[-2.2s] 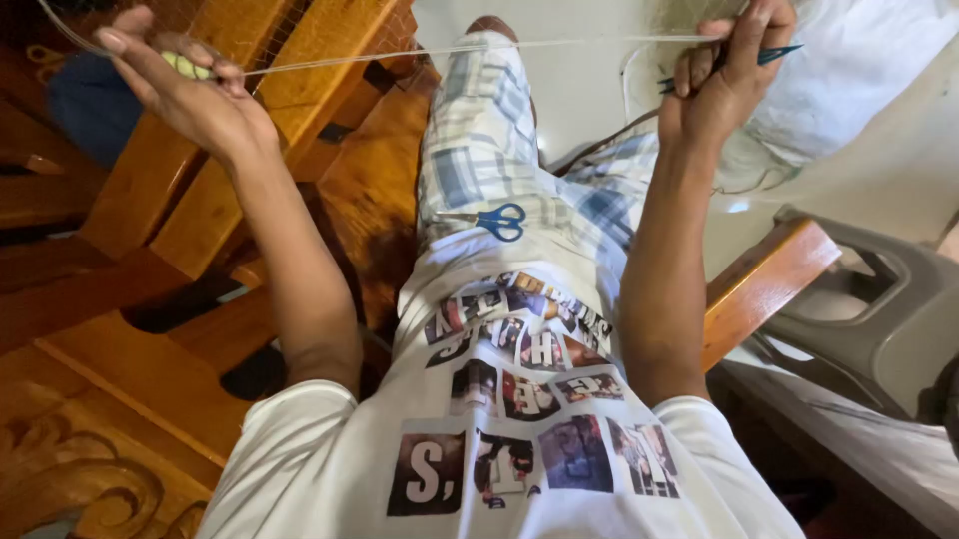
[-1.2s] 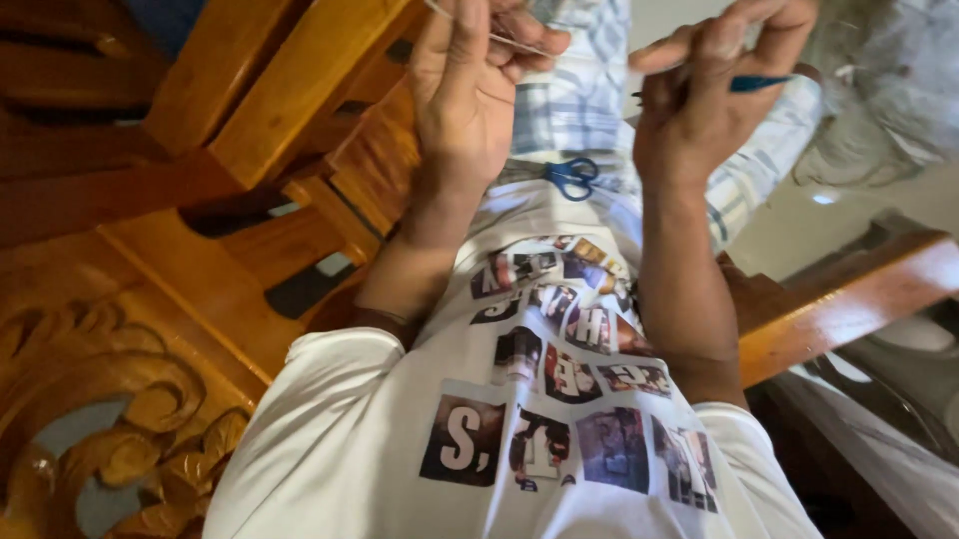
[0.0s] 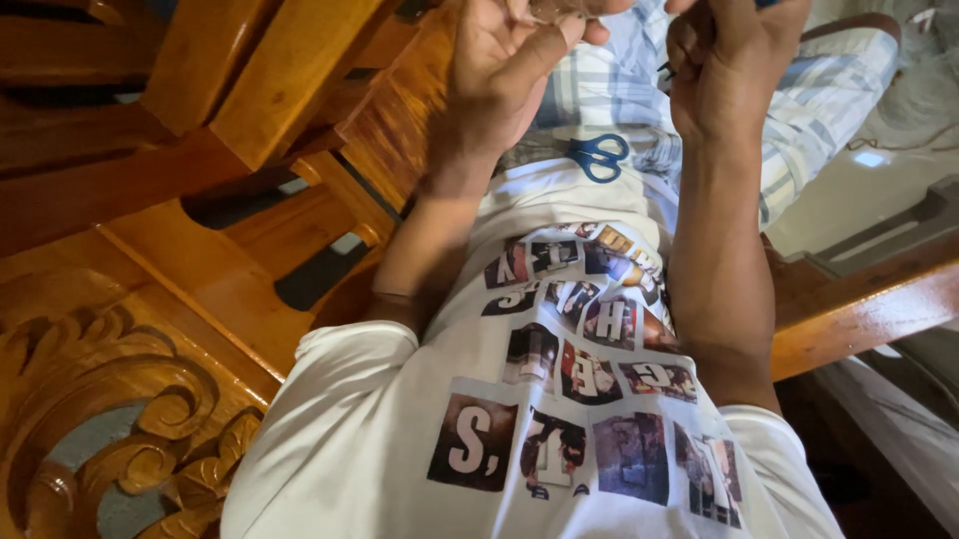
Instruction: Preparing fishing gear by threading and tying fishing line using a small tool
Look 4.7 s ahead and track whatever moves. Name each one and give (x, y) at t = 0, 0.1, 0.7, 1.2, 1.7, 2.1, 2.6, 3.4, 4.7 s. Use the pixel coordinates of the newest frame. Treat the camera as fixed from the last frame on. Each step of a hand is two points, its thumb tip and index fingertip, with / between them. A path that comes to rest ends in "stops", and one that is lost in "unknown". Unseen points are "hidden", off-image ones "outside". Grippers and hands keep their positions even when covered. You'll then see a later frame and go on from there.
blue-handled scissors: (586, 154) (586, 154) (586, 154) (586, 154) (626, 133) (680, 106) (645, 81) stops
teal netting needle: (749, 7) (744, 18) (713, 75) (718, 100) (725, 133) (732, 167) (686, 157) (681, 162) (680, 139)
clear fishing net and line: (547, 10) (556, 20) (575, 66) (589, 84) (541, 65) (505, 79) (519, 75) (518, 71) (531, 64)
left hand: (580, 21)/outside (584, 32)/(548, 19) (587, 79)/(598, 72) (603, 96)/(568, 84) (579, 83)/(537, 76) (568, 97)/(535, 98) (575, 114)/(549, 124) (571, 113)/(538, 121) (572, 93)/(530, 74)
right hand: outside/(694, 13) outside/(720, 27) (663, 52)/(672, 65) (622, 132)/(626, 135) (582, 147)/(565, 138) (652, 93)/(671, 110) (633, 86)/(655, 62) (632, 86)/(644, 65) (626, 89)/(648, 86)

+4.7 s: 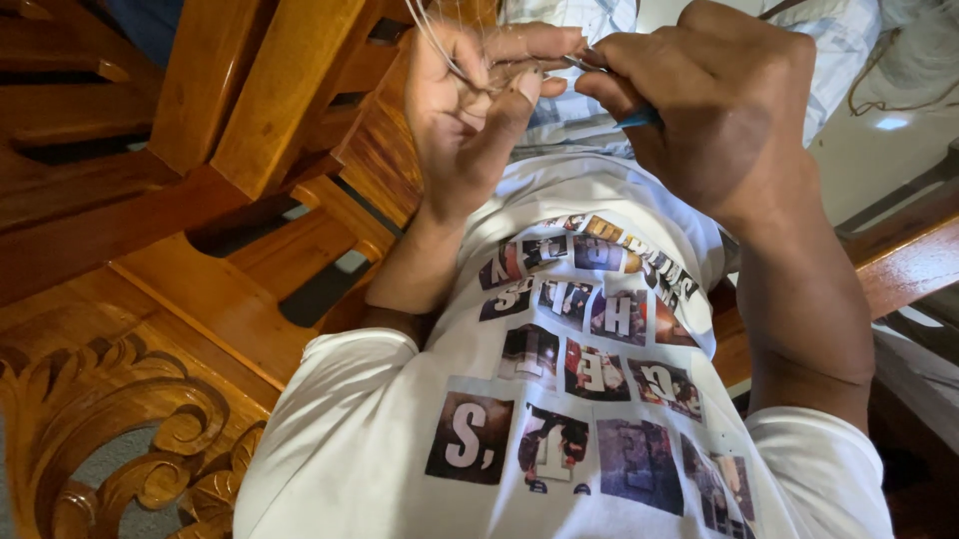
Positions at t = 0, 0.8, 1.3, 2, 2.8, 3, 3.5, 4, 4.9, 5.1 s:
blue-handled scissors: (587, 63) (591, 56) (602, 177) (601, 165) (605, 167) (604, 163) (614, 143) (616, 131) (518, 141) (569, 132)
teal netting needle: (640, 118) (630, 119) (655, 110) (654, 109) (665, 107) (658, 113) (661, 98) (647, 101) (622, 7) outside
clear fishing net and line: (482, 63) (481, 71) (484, 64) (483, 63) (473, 57) (474, 61) (469, 50) (494, 74) outside outside
left hand: (525, 85)/(485, 73) (529, 83)/(499, 79) (530, 81)/(505, 73) (540, 84)/(514, 80) (528, 86)/(512, 83) (535, 95)/(520, 85) (537, 95)/(531, 90) (523, 101)/(524, 109) outside outside
right hand: (578, 75)/(604, 71) (584, 66)/(628, 82) (559, 139)/(578, 146) (572, 106)/(569, 125) (564, 133)/(575, 126) (563, 121)/(563, 113) (560, 109)/(576, 97) (557, 98)/(584, 108) (498, 160)/(497, 132) (561, 41)/outside

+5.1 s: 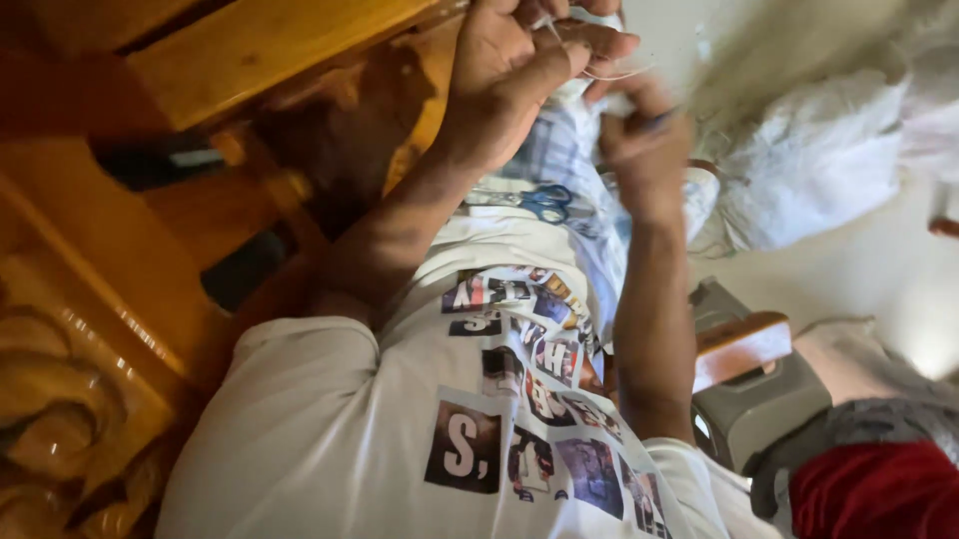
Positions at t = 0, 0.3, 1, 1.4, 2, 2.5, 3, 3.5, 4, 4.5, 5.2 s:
teal netting needle: (650, 123) (766, 114) (705, 174) (700, 177) (710, 165) (732, 140) (727, 166) (722, 189) (741, 183) (713, 196) (771, 101)
clear fishing net and line: (569, 45) outside (634, 140) (605, 99) (578, 49) (591, 33) (607, 13) (593, 65) (574, 65) (600, 48) (617, 96)
left hand: (588, 49)/(564, 17) (655, 37)/(602, 17) (624, 92)/(611, 64) (618, 83)/(618, 67) (612, 73)/(607, 38) (753, 181)/(758, 107) (644, 98)/(656, 90) (637, 149)/(641, 142) (620, 138)/(620, 132) (629, 122)/(623, 109) (621, 56)/(620, 47)
right hand: (591, 134)/(598, 83) (742, 68)/(750, 89) (673, 145)/(700, 160) (655, 151)/(682, 163) (753, 142)/(734, 134) (783, 132)/(739, 57) (856, 102)/(863, 128) (663, 150)/(663, 146) (697, 146)/(696, 145) (636, 133)/(662, 105) (737, 81)/(735, 78)

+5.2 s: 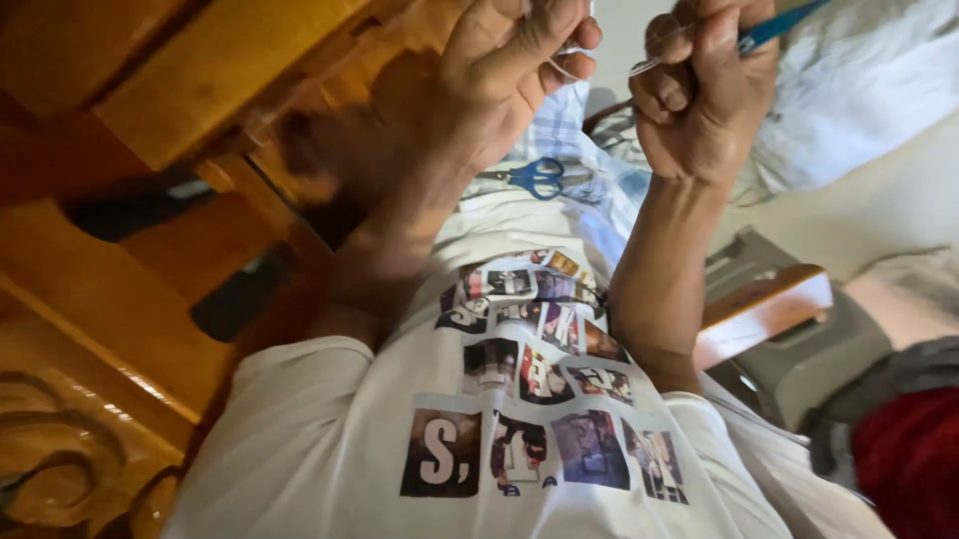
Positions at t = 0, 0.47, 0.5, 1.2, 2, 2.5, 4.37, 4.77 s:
teal netting needle: (757, 34) (724, 90) (723, 91) (724, 96) (718, 172) (700, 184) (488, 267) (627, 154)
clear fishing net and line: (577, 60) (594, 88) (588, 93) (609, 114) (547, 110) (554, 108) (561, 100) (547, 79)
right hand: (714, 18)/(713, 14) (698, 71)/(696, 82) (695, 73)/(693, 84) (693, 91)/(682, 97) (657, 136)/(658, 125) (648, 137)/(646, 121) (542, 284)/(492, 307) (607, 153)/(716, 95)

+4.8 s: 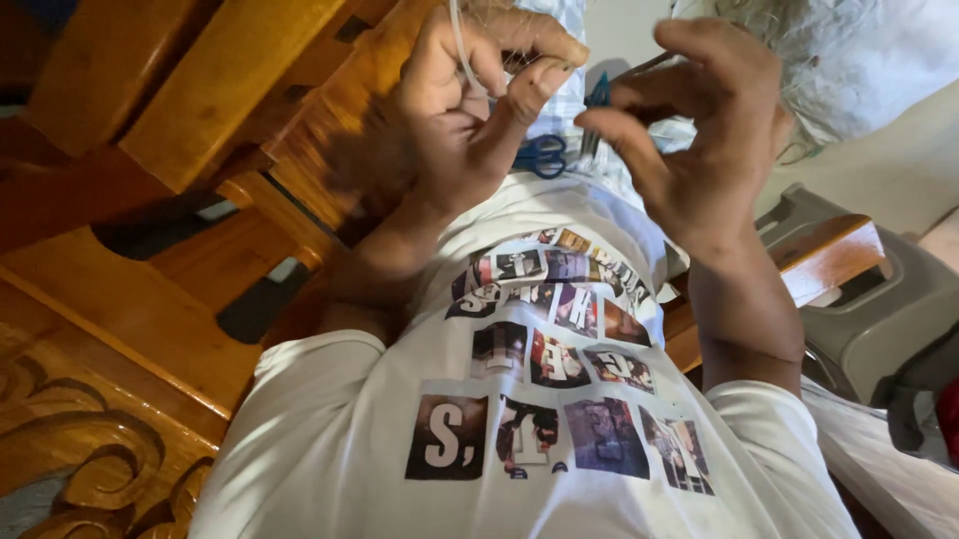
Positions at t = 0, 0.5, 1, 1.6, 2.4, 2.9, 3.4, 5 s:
teal netting needle: (595, 117) (620, 71) (733, 154) (603, 265) (651, 66) hidden hidden hidden
clear fishing net and line: (487, 48) (480, 45) (513, 69) (509, 99) (490, 69) (502, 56) (518, 67) (473, 43)
left hand: (546, 68)/(508, 81) (544, 70)/(508, 81) (566, 99)/(530, 111) (574, 123)/(528, 135) (551, 54)/(520, 73) (572, 34)/(539, 70) (578, 56)/(546, 84) (547, 23)/(526, 57)
right hand: (578, 119)/(674, 40) (602, 91)/(621, 46) (695, 136)/(711, 92) (586, 198)/(574, 193) (634, 73)/(640, 38) (674, 81)/(670, 77) (878, 138)/(835, 112) (550, 246)/(558, 274)

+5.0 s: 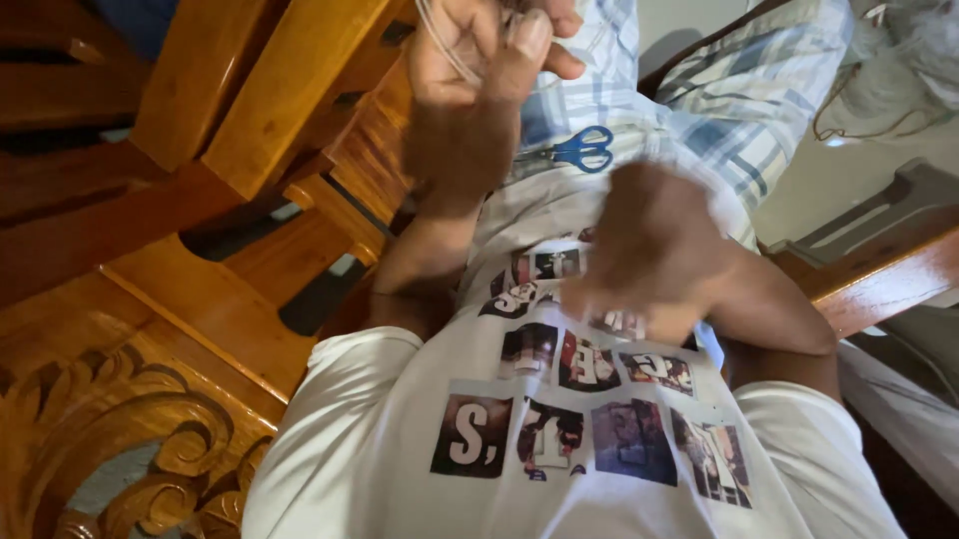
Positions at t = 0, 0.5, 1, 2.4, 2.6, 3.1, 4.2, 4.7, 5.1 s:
teal netting needle: hidden (632, 60) hidden (599, 66) (602, 78) (589, 61) (509, 50) (547, 54) (572, 56)
clear fishing net and line: (465, 52) (466, 57) (465, 70) (511, 70) (512, 69) (519, 63) outside (479, 9) (499, 1)
left hand: (535, 25)/(523, 59) (538, 73)/(519, 65) (537, 90)/(523, 93) (550, 93)/(522, 77) (555, 92)/(529, 74) (556, 83)/(533, 58) (523, 27)/(540, 36) (522, 36)/(531, 54) (530, 31)/(538, 67)
right hand: (554, 251)/(555, 283) (585, 14)/(566, 30) (602, 94)/(601, 92) (621, 63)/(636, 76) (619, 65)/(638, 76) (606, 67)/(622, 58) (535, 98)/(593, 103) (540, 257)/(540, 260) (591, 31)/(608, 46)

